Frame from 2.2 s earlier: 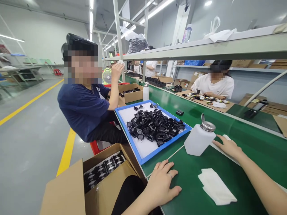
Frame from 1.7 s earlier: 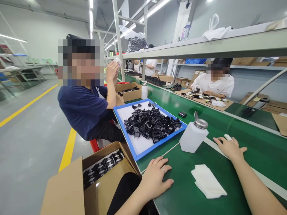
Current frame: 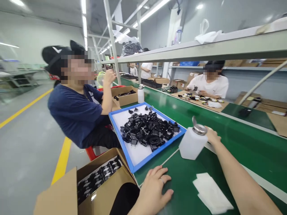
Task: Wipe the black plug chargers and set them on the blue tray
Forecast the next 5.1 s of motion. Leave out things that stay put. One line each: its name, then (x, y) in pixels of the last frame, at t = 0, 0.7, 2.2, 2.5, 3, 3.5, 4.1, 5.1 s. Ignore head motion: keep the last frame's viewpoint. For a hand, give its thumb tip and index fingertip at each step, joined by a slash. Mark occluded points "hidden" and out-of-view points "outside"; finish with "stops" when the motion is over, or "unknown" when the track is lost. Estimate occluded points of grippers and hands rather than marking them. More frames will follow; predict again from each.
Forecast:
white wiping cloth: (212, 193) (212, 193) (192, 186) (172, 178) (205, 188) (201, 124) (199, 127) (197, 127)
black charger body: hidden (179, 186) (168, 181) (167, 184) (167, 185) (166, 189) stops
left hand: (170, 190)/(172, 178) (179, 204)/(170, 171) (171, 186)/(168, 172) (171, 186)/(168, 174) (171, 189)/(169, 174) (174, 194)/(169, 175) stops
right hand: (197, 128)/(202, 127) (169, 191)/(172, 165) (196, 180)/(188, 172) (177, 176)/(166, 167) (204, 171)/(198, 169) (198, 126)/(195, 123) (194, 126)/(193, 124) (195, 128)/(194, 129)

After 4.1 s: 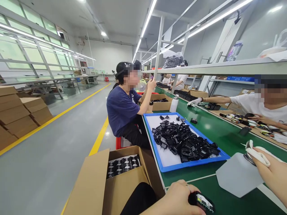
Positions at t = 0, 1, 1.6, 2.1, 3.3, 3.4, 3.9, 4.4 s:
white wiping cloth: (259, 156) (256, 155) (257, 157) (258, 158) hidden hidden hidden outside
left hand: outside/(202, 195) outside/(201, 195) outside/(201, 195) (207, 214)/(202, 198) (205, 213)/(202, 197) (205, 213)/(202, 198) (204, 211)/(199, 196) (204, 211)/(200, 191)
right hand: (249, 154)/(247, 151) (251, 156)/(248, 156) (254, 158)/(245, 151) (259, 159)/(249, 149) unknown

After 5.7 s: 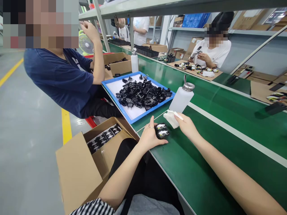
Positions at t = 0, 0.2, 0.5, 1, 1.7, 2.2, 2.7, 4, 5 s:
white wiping cloth: (171, 119) (162, 124) (173, 134) (163, 131) (173, 130) stops
black charger body: (163, 134) (162, 134) (162, 134) (156, 132) (159, 130) stops
black two-pin plug cap: hidden hidden hidden hidden (120, 102) (162, 113) (161, 115) (158, 118) (158, 118)
left hand: (167, 141)/(152, 115) (165, 140)/(150, 115) (165, 140)/(152, 117) (164, 139)/(153, 116) (119, 103)/(121, 100) (157, 113)/(162, 109) (151, 126)/(152, 116) (155, 122)/(157, 117) (156, 123)/(154, 120)
right hand: (174, 115)/(169, 114) (165, 125)/(157, 121) (182, 139)/(170, 134) (168, 135)/(160, 129) unknown

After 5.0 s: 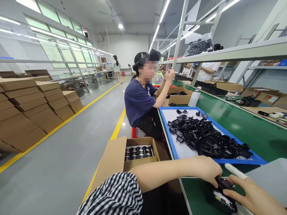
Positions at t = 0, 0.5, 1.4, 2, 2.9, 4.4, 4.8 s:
black charger body: (224, 201) (224, 201) (224, 201) (224, 201) (222, 204) (228, 209) (226, 206)
black charger body: (223, 190) (222, 194) (223, 182) stops
black two-pin plug cap: hidden hidden (181, 137) (224, 169) (255, 210) (230, 205) (226, 201)
left hand: (219, 187)/(214, 178) (219, 191)/(212, 183) (179, 135)/(183, 133) (221, 162)/(221, 160) (223, 214)/(223, 194) (222, 214)/(217, 201) outside/(220, 200)

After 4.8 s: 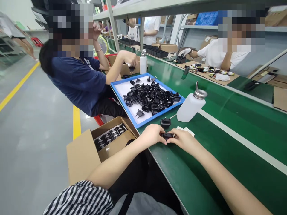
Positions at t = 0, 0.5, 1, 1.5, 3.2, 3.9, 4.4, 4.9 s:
white wiping cloth: (186, 131) (186, 131) (186, 131) (186, 131) (186, 131) (183, 137) stops
black charger body: (167, 138) (166, 130) hidden hidden hidden hidden hidden hidden
black two-pin plug cap: (168, 135) (166, 127) hidden hidden hidden hidden hidden hidden
left hand: (167, 144)/(165, 136) (169, 138)/(160, 112) (184, 157)/(181, 133) (180, 156)/(178, 145) (181, 158)/(181, 151) (184, 160)/(181, 141) (186, 157)/(182, 139) (186, 156)/(182, 137)
right hand: (168, 140)/(169, 137) (166, 137)/(166, 114) unknown

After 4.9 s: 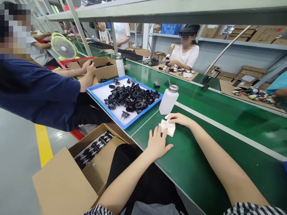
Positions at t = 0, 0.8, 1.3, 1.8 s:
white wiping cloth: (168, 128) (168, 127) (163, 120) (169, 127)
left hand: (172, 143)/(166, 128) (164, 127)/(162, 131) (183, 138)/(174, 121) (182, 142)/(175, 125)
right hand: (168, 122)/(168, 122) (165, 123)/(166, 122) (178, 102)/(178, 101) unknown

